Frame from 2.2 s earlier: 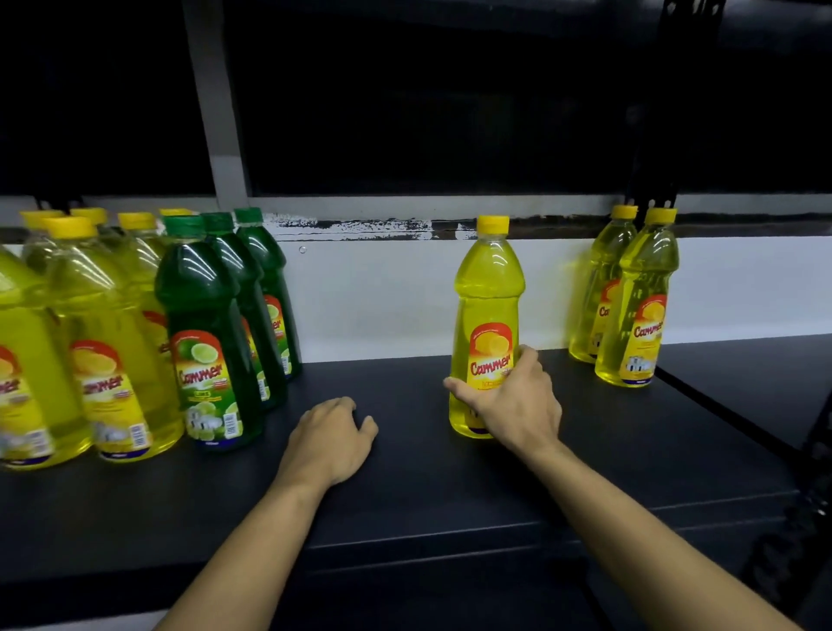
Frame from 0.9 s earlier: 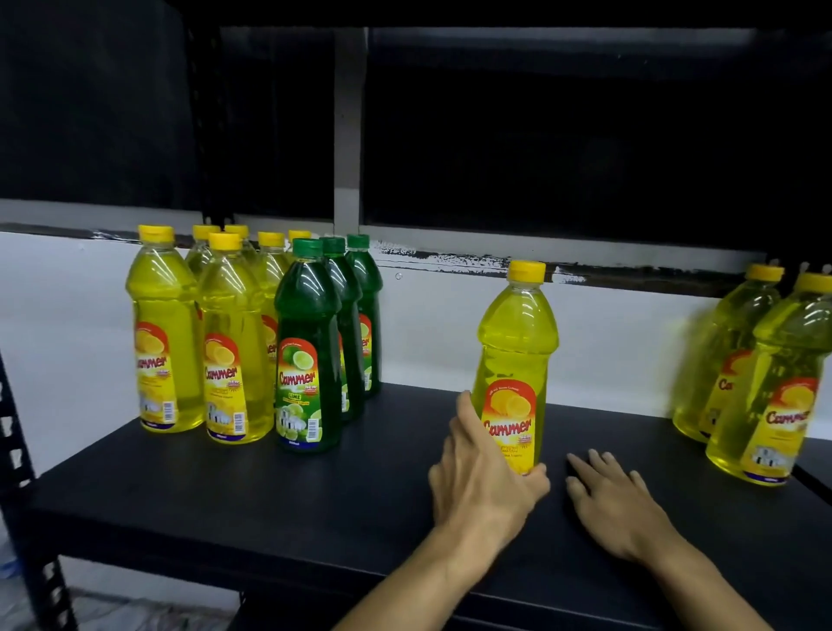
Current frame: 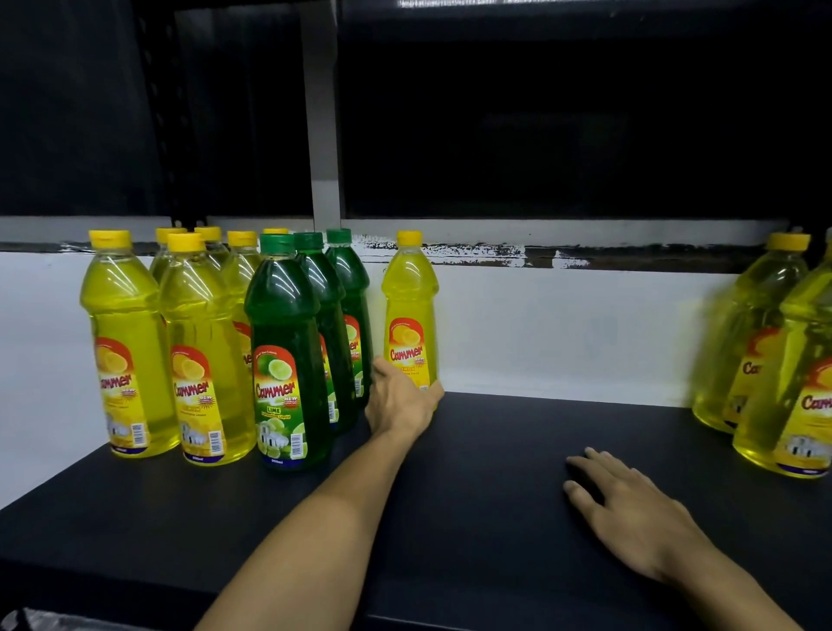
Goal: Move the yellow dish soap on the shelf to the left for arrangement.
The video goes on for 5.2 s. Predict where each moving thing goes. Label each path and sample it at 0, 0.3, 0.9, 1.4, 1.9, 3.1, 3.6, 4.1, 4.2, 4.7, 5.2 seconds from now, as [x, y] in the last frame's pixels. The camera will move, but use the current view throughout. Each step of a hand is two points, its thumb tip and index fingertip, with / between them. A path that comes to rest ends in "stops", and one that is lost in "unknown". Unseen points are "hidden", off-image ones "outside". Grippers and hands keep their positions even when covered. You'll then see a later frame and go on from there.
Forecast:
yellow dish soap bottle: [806, 371] [806, 371] [806, 371] [806, 371] [823, 359] [658, 387] [540, 396] [542, 395] [542, 395] [477, 374] [394, 346]
left hand: [438, 382]/[383, 364] [436, 377]/[382, 362] [434, 373]/[383, 357] [437, 386]/[375, 369] [466, 467]/[445, 451] [460, 461]/[448, 465] [443, 461]/[442, 450] [473, 420]/[454, 395] [565, 447]/[472, 382] [526, 468]/[431, 397] [429, 412]/[357, 381]
right hand: [568, 475]/[564, 443] [566, 473]/[563, 442] [565, 471]/[562, 441] [563, 477]/[564, 447] [755, 432]/[827, 414] [591, 459]/[681, 429] [478, 478]/[573, 427] [632, 458]/[633, 437] [614, 472]/[618, 446] [539, 473]/[553, 444] [534, 469]/[548, 443]

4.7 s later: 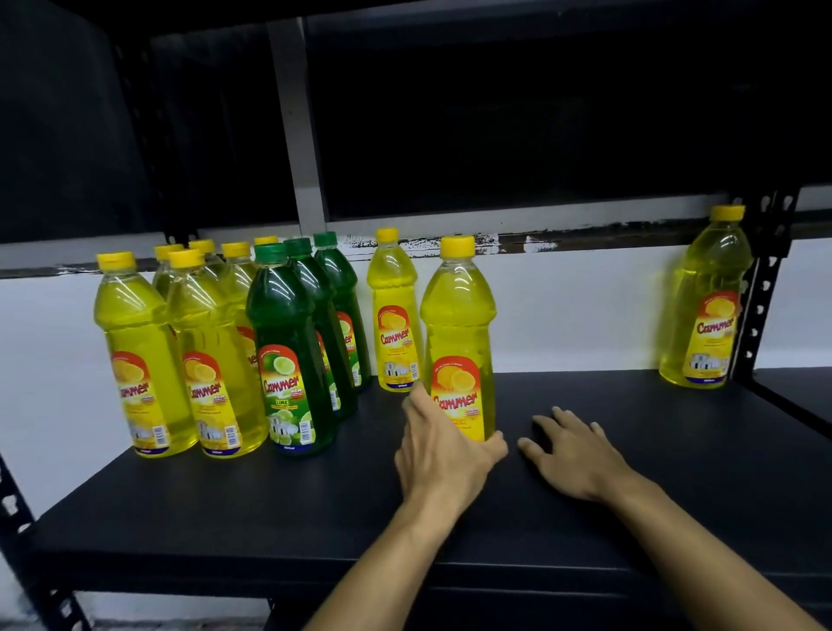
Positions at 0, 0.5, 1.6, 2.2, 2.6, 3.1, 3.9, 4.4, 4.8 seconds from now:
yellow dish soap bottle: [459, 354] [384, 335] [380, 327] [389, 328] stops
yellow dish soap bottle: [709, 299] [709, 299] [709, 299] [709, 299] [709, 299] [706, 298] [631, 339] [521, 365] [521, 365]
left hand: [507, 431]/[420, 378] [421, 392]/[353, 370] [418, 381]/[354, 363] [463, 412]/[426, 398] [501, 430]/[478, 405] [503, 429]/[481, 402] [486, 421]/[483, 410] [475, 425]/[479, 426] [454, 410]/[464, 404]
right hand: [521, 436]/[534, 410] [517, 433]/[530, 410] [517, 432]/[529, 408] [525, 434]/[534, 426] [659, 381]/[689, 367] [664, 343]/[732, 337] [583, 397]/[657, 379] [474, 433]/[542, 396] [529, 404]/[543, 396]

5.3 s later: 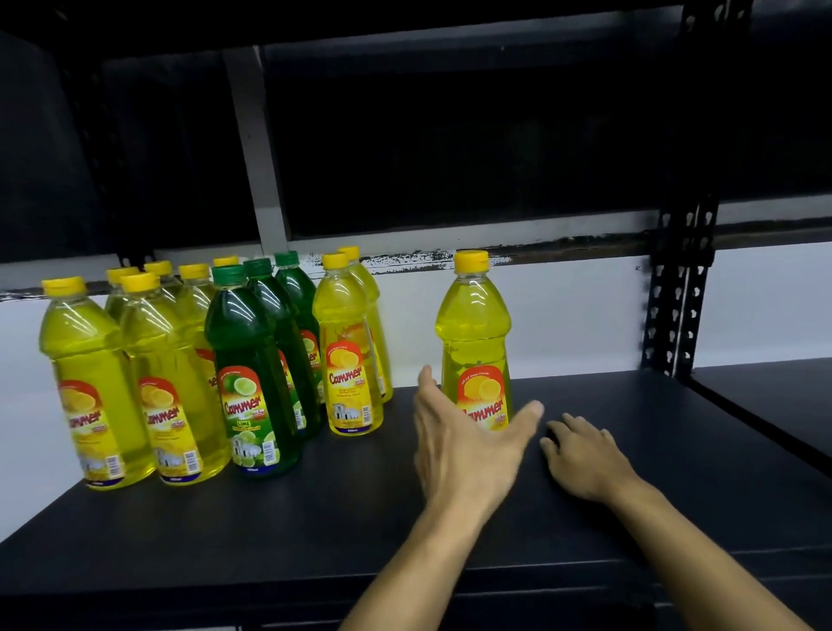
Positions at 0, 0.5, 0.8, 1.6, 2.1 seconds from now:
yellow dish soap bottle: [474, 371] [395, 381] [333, 375] [333, 367] [332, 366]
left hand: [540, 403]/[427, 361] [443, 439]/[352, 400] [377, 426]/[293, 396] [377, 417]/[301, 394] [378, 417]/[299, 398]
right hand: [544, 437]/[548, 424] [506, 444]/[511, 423] [488, 444]/[493, 423] stops

